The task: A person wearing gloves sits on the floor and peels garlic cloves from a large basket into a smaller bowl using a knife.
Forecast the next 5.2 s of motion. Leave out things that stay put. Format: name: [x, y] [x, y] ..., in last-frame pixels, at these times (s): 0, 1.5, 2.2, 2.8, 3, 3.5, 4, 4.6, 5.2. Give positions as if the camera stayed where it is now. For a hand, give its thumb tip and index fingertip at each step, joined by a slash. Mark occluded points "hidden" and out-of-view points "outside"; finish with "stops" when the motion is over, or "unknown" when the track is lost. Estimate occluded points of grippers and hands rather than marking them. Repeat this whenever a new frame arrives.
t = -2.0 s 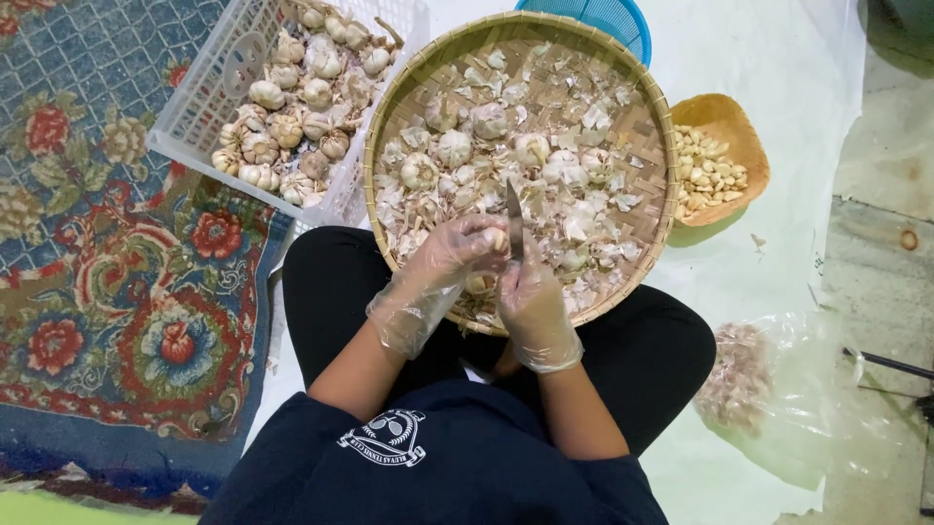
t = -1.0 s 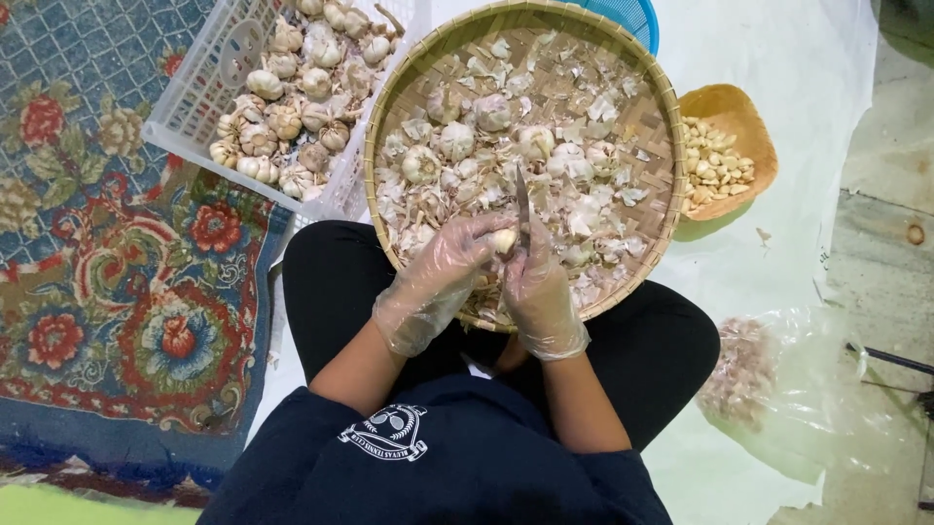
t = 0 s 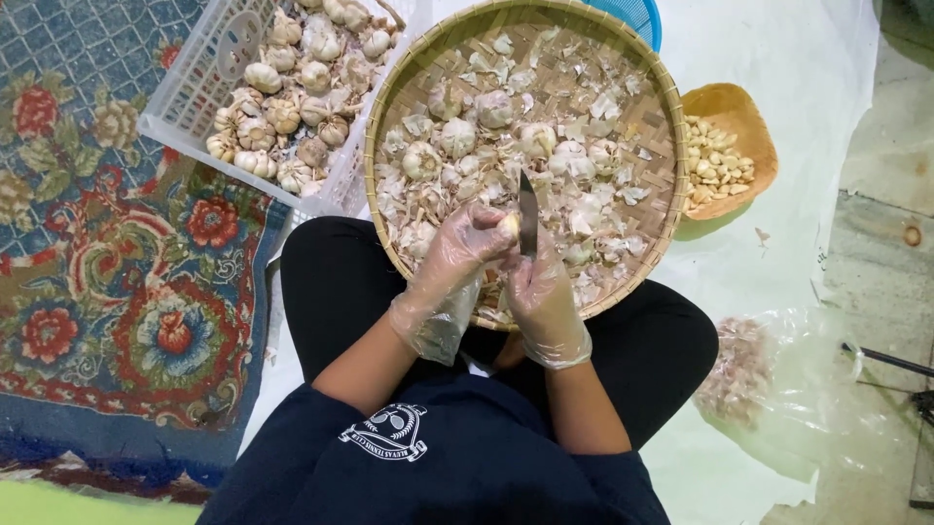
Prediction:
kitchen knife with black handle: [528, 241] [546, 236] [543, 246] [546, 246] [555, 246] [568, 245] [550, 241] [523, 243] [525, 234]
pale garlic clove: [508, 227] [520, 242] [516, 251] [519, 263] [528, 258] [512, 257] [507, 232] stops
left hand: [518, 232]/[502, 224] [537, 253]/[521, 239] [521, 260]/[527, 245] [523, 268]/[537, 257] [520, 256]/[528, 240] [518, 271]/[532, 251] [509, 247]/[514, 216] [512, 253]/[515, 228] [517, 240]/[520, 227]
right hand: [519, 264]/[517, 220] [538, 253]/[531, 213] [537, 270]/[524, 243] [537, 264]/[524, 268] [550, 253]/[539, 255] [563, 249]/[553, 251] [540, 258]/[533, 235] [517, 269]/[511, 232] [510, 264]/[521, 238]

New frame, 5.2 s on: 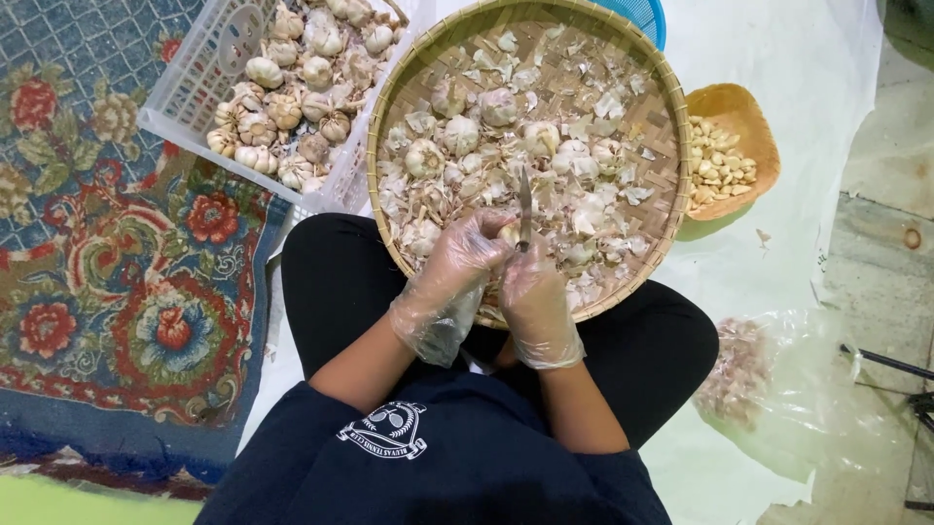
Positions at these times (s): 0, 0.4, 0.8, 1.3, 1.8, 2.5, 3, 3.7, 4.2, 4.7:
kitchen knife with black handle: [525, 233] [529, 231] [519, 235] [513, 233] [532, 226] [540, 228] [512, 237] [547, 238] [540, 240] [555, 242]
left hand: [517, 239]/[520, 226] [512, 243]/[511, 221] [517, 236]/[518, 224] [509, 230]/[504, 230] [520, 230]/[518, 220] [528, 258]/[525, 244] [506, 247]/[504, 237] [517, 260]/[524, 250] [513, 259]/[518, 237] [506, 241]/[514, 227]
right hand: [510, 263]/[521, 237] [512, 261]/[525, 232] [511, 255]/[514, 228] [503, 254]/[513, 226] [529, 253]/[528, 250] [540, 253]/[534, 240] [514, 264]/[516, 239] [544, 251]/[528, 237] [532, 256]/[519, 249] [550, 256]/[534, 251]

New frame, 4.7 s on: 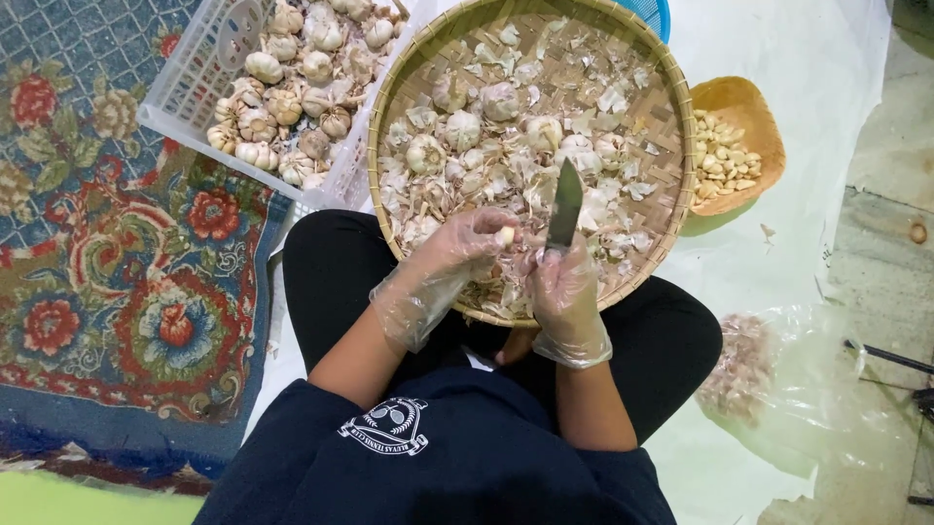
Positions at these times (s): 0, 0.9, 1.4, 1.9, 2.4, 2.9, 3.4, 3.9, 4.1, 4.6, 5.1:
kitchen knife with black handle: [559, 236] [518, 245] [520, 240] [551, 231] [555, 234] [575, 238] [740, 203] [524, 256] [523, 259] [523, 262] [520, 274]
pale garlic clove: [505, 236] [503, 236] [506, 234] [516, 237] [526, 234] [539, 237] hidden hidden hidden hidden hidden
pale garlic clove: hidden hidden hidden [495, 245] [505, 240] [513, 237] [516, 233] [521, 244] [519, 244] [516, 248] [513, 252]
left hand: [508, 236]/[517, 222] [519, 243]/[510, 223] [522, 233]/[502, 227] [507, 238]/[519, 222] [518, 249]/[529, 204] [517, 247]/[521, 225] [514, 243]/[519, 221] [521, 249]/[517, 233] [519, 252]/[513, 241] [513, 256]/[504, 228] [519, 244]/[511, 224]
right hand: [553, 251]/[538, 245] [516, 264]/[517, 226] [515, 259]/[517, 225] [537, 248]/[530, 221] [515, 249]/[524, 232] [533, 242]/[549, 240] [756, 187]/[755, 182] [531, 291]/[530, 229] [521, 293]/[523, 237] [526, 293]/[521, 248] [517, 303]/[520, 244]

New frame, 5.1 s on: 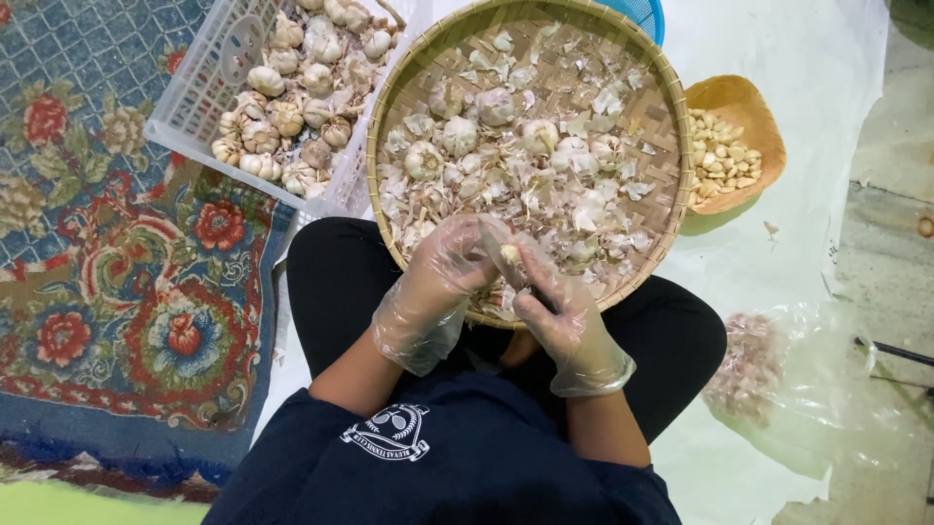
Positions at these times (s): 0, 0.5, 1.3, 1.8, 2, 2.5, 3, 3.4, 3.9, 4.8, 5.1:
kitchen knife with black handle: [517, 276] [521, 265] [667, 210] [731, 171] [665, 203] [527, 236] [508, 241] [509, 249] [523, 244] [544, 252] [555, 241]
pale garlic clove: [509, 254] [504, 252] [621, 212] hidden hidden hidden hidden hidden hidden hidden hidden
small white garlic bulb: hidden hidden hidden [453, 251] [457, 253] [450, 207] [484, 238] [490, 251] [501, 258] [522, 243] [535, 234]
left hand: [514, 246]/[506, 226] [506, 260]/[501, 228] [511, 260]/[504, 239] [485, 287]/[501, 272] [507, 276]/[503, 276] [443, 197]/[456, 192] [483, 208]/[503, 214] [483, 225]/[510, 237] [513, 249]/[516, 267] [501, 219]/[501, 242] [525, 239]/[530, 219]
right hand: [514, 305]/[516, 246] [526, 293]/[523, 251] [596, 209]/[612, 213] [738, 146]/[756, 137] [688, 191]/[628, 213] [510, 261]/[518, 251] [504, 264]/[496, 224] [497, 270]/[500, 226] [514, 263]/[507, 257] [553, 244]/[545, 292] [560, 242]/[551, 293]

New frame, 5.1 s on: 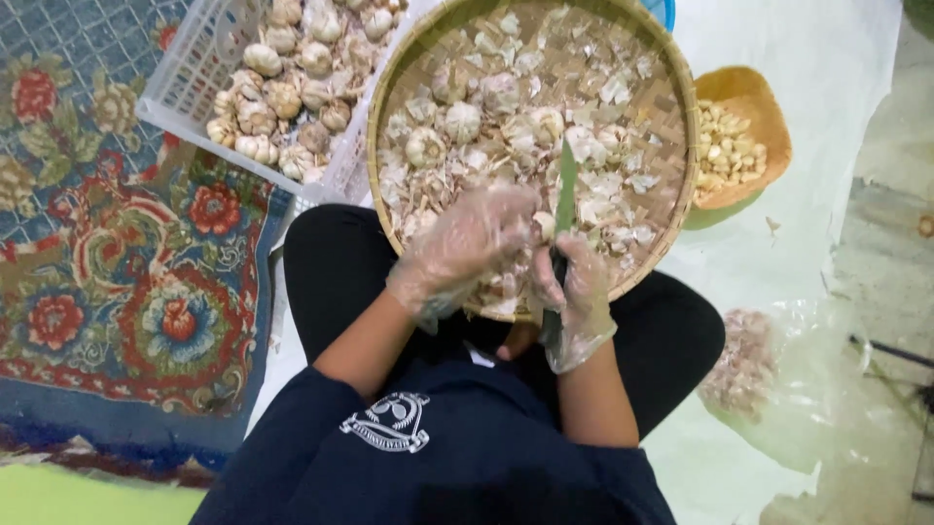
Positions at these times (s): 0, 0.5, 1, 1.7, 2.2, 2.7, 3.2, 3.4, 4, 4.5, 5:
kitchen knife with black handle: [562, 233] [549, 237] [577, 221] [556, 233] [570, 232] [542, 242] [539, 245] [534, 246] [554, 240] [569, 237] [524, 241]
garlic clove with pinkish skin: hidden [518, 218] [516, 234] [529, 251] [536, 270] [511, 249] [516, 249] [515, 247] [529, 246] [511, 230] [510, 235]
left hand: [534, 233]/[538, 211] [528, 239]/[535, 227] [529, 242]/[518, 228] [539, 260]/[547, 247] [543, 283]/[542, 270] [520, 258]/[516, 248] [524, 255]/[520, 248] [526, 251]/[521, 244] [520, 258]/[530, 237] [515, 232]/[522, 229] [524, 243]/[515, 234]
right hand: [567, 235]/[555, 287] [544, 239]/[535, 241] [559, 240]/[555, 210] [551, 239]/[542, 238] [560, 238]/[557, 234] [528, 271]/[531, 240] [531, 270]/[523, 246] [525, 266]/[526, 235] [531, 262]/[539, 232] [559, 249]/[543, 258] [523, 267]/[528, 228]

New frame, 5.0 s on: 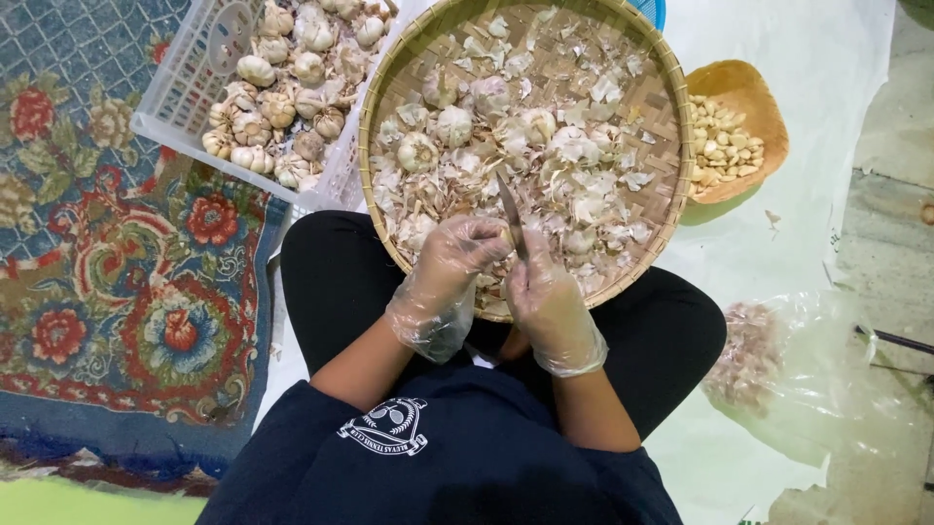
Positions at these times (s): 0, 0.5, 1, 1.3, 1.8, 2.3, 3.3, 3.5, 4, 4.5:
kitchen knife with black handle: [520, 242] [532, 239] [522, 241] [532, 235] [535, 235] [543, 233] [555, 233] [530, 239] [537, 237] [553, 228]
garlic clove with pinkish skin: [505, 236] [507, 241] [509, 244] [515, 244] [512, 238] [518, 253] [515, 238] [517, 241] [518, 244] [502, 239]
left hand: [520, 244]/[510, 235] [518, 241]/[516, 238] [522, 242]/[515, 242] [527, 245]/[524, 241] [512, 237]/[517, 225] [521, 248]/[530, 247] [521, 254]/[520, 238] [530, 255]/[526, 246] [531, 253]/[526, 248] [510, 241]/[512, 229]
right hand: [519, 268]/[523, 228] [520, 263]/[527, 237] [516, 267]/[514, 237] [521, 261]/[525, 240] [529, 261]/[525, 231] [540, 257]/[533, 225] [555, 253]/[543, 221] [529, 259]/[524, 230] [533, 261]/[534, 219] [547, 249]/[539, 220]

